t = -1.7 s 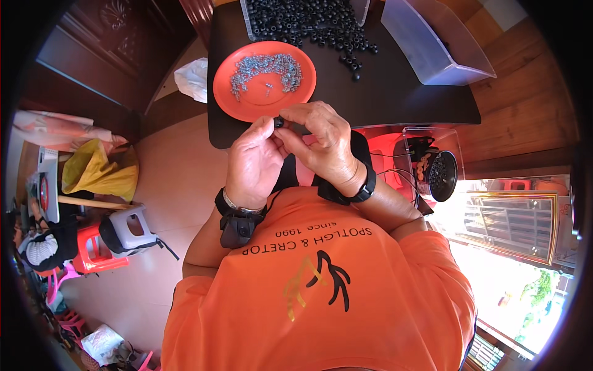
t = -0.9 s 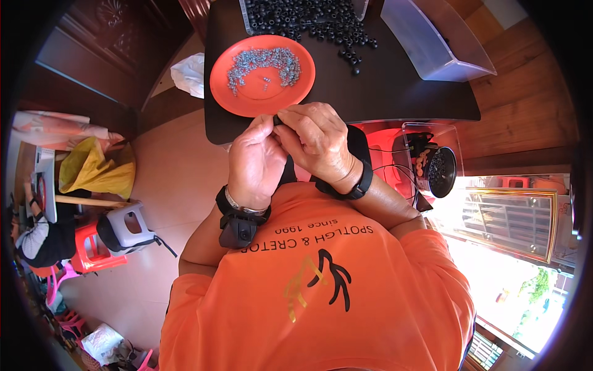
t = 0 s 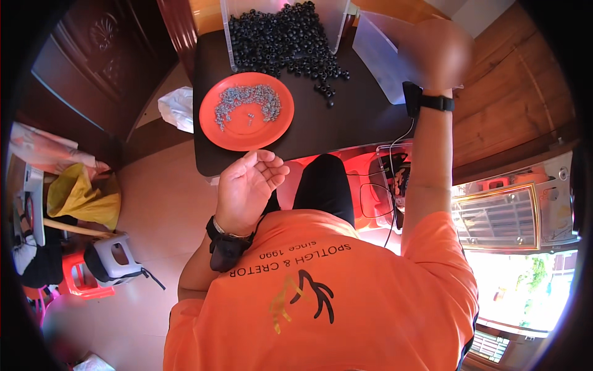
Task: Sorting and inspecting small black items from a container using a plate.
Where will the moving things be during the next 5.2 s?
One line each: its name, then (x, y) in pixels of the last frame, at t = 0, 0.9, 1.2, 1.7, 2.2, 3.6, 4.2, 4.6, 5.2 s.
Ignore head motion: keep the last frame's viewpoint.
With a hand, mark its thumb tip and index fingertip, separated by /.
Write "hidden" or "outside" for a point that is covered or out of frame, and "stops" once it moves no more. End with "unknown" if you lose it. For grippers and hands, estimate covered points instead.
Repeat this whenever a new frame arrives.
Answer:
small black plastic bead: hidden (286, 77) (269, 141) (266, 147) (267, 149) (271, 155) stops
left hand: (251, 152)/(268, 157) (242, 148)/(259, 152) (254, 141)/(271, 139) (253, 145)/(268, 139) (254, 147)/(268, 142) (258, 156)/(273, 149) stops
right hand: (429, 19)/(433, 15) (292, 81)/(289, 74) (280, 145)/(267, 135) (271, 160)/(263, 138) (271, 156)/(268, 143) (271, 168)/(269, 148) stops

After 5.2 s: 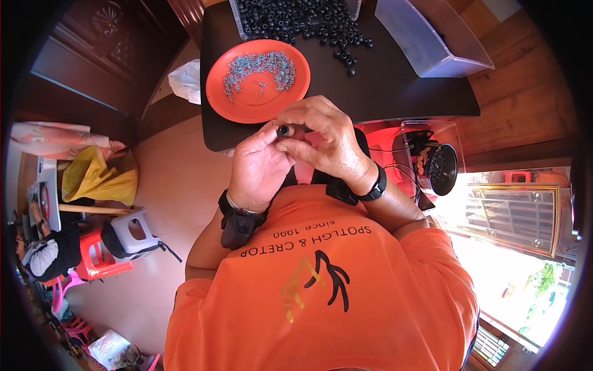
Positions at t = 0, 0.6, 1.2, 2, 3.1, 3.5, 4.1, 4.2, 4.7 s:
small black plastic bead: (283, 131) (284, 130) (250, 128) (249, 114) (241, 74) (243, 73) stops
tiny metal spring: hidden hidden hidden (261, 86) (250, 69) (253, 72) (252, 73) (252, 73) (253, 60)
left hand: (271, 129)/(286, 119) (273, 128)/(292, 120) (241, 130)/(254, 132) (236, 117)/(253, 116) (227, 70)/(241, 76) (231, 69)/(244, 77) (233, 68)/(244, 76) (234, 69)/(244, 78) (237, 68)/(249, 68)
right hand: (284, 144)/(284, 124) (288, 139)/(290, 125) (270, 76)/(265, 72) (266, 83)/(259, 85) (255, 69)/(256, 72) (261, 73)/(260, 70) (266, 74)/(258, 70) (267, 73)/(261, 69) (262, 60)/(259, 56)

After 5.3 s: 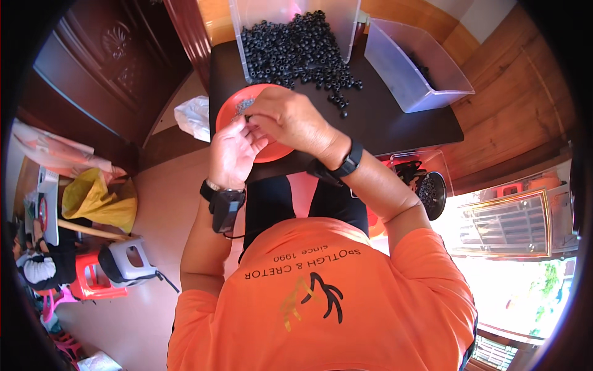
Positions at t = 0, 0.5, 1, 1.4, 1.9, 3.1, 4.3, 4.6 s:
small black plastic bead: (247, 118) (243, 114) (241, 120) (240, 124) (244, 126) (260, 124) (261, 131) (262, 132)
small black plastic insert: hidden hidden hidden hidden hidden (266, 114) (262, 125) (264, 128)
left hand: (239, 117)/(249, 114) (234, 114)/(245, 119) (232, 120)/(242, 123) (232, 123)/(243, 128) (234, 124)/(246, 129) (249, 121)/(264, 127) (250, 127)/(265, 129) (253, 128)/(271, 131)
right hand: (258, 120)/(252, 113) (321, 63)/(318, 56) (321, 77)/(314, 73) (331, 70)/(327, 68) (323, 86)/(319, 82) (270, 112)/(262, 111) (268, 121)/(261, 122) (268, 125)/(263, 125)

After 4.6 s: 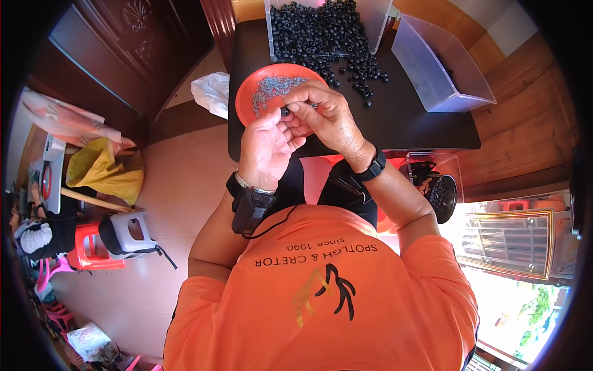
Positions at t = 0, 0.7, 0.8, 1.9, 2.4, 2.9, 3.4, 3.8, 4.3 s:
small black plastic bead: (284, 111) (290, 115) (291, 115) (299, 123) hidden hidden hidden hidden hidden
small black plastic bead: hidden hidden hidden hidden hidden (336, 80) (307, 116) (298, 122) (260, 123)
left hand: (276, 107)/(293, 111) (279, 108)/(294, 100) (281, 109)/(297, 100) (283, 115)/(302, 115) (270, 114)/(286, 120) (264, 114)/(279, 120) (288, 115)/(303, 118) (285, 121)/(299, 114) (248, 123)/(266, 125)
right hand: (292, 104)/(287, 103) (294, 124)/(293, 108) (293, 124)/(292, 107) (303, 128)/(304, 119) (429, 38)/(434, 34) (338, 87)/(339, 79) (308, 126)/(308, 112) (300, 132)/(300, 115) (312, 104)/(308, 97)

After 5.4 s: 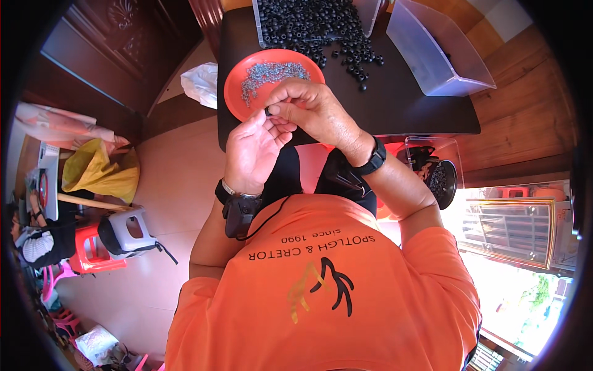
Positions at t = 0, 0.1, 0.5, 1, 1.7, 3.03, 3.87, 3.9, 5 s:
small black plastic bead: (268, 111) (268, 115) (275, 121) (263, 118) (281, 115) (284, 118) (288, 122) stops
small black plastic insert: hidden hidden hidden hidden (312, 82) (296, 114) (294, 115) (294, 115) hidden
left hand: (257, 109)/(276, 109) (260, 112)/(277, 110) (262, 116)/(279, 113) (252, 116)/(266, 122) (267, 113)/(284, 118) (268, 115)/(288, 119) (273, 117)/(294, 121) (273, 118)/(294, 121) (276, 117)/(294, 115)
right hand: (273, 109)/(268, 109) (274, 113)/(271, 109) (284, 127)/(281, 111) (347, 58)/(339, 56) (318, 87)/(308, 78) (304, 118)/(300, 112) (302, 116)/(295, 108) (302, 116)/(295, 109) (295, 132)/(292, 116)

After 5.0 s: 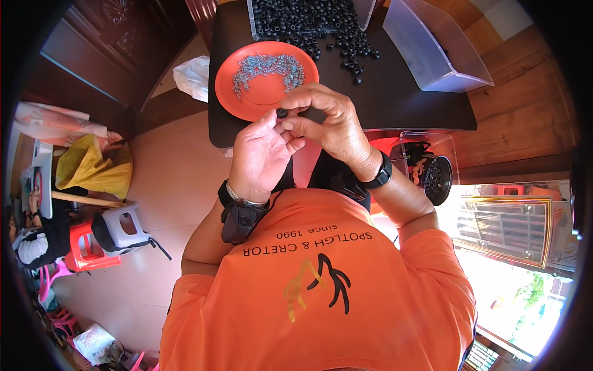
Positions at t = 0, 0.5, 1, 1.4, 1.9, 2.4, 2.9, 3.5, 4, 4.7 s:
small black plastic bead: hidden hidden hidden hidden hidden hidden (305, 74) (281, 111) (281, 117) (264, 124)
left hand: (269, 109)/(287, 107) (271, 107)/(291, 101) (274, 109)/(294, 106) (273, 116)/(293, 113) (270, 116)/(294, 124) (265, 119)/(285, 126) (267, 107)/(290, 113) (266, 109)/(283, 108) (267, 114)/(283, 108) (252, 126)/(268, 123)
right hand: (288, 124)/(285, 107) (286, 124)/(288, 108) (289, 125)/(290, 109) (287, 130)/(286, 119) (436, 10)/(442, 5) (335, 40)/(328, 36) (312, 81)/(302, 63) (288, 124)/(284, 99) (284, 129)/(278, 111) (282, 113)/(272, 103)

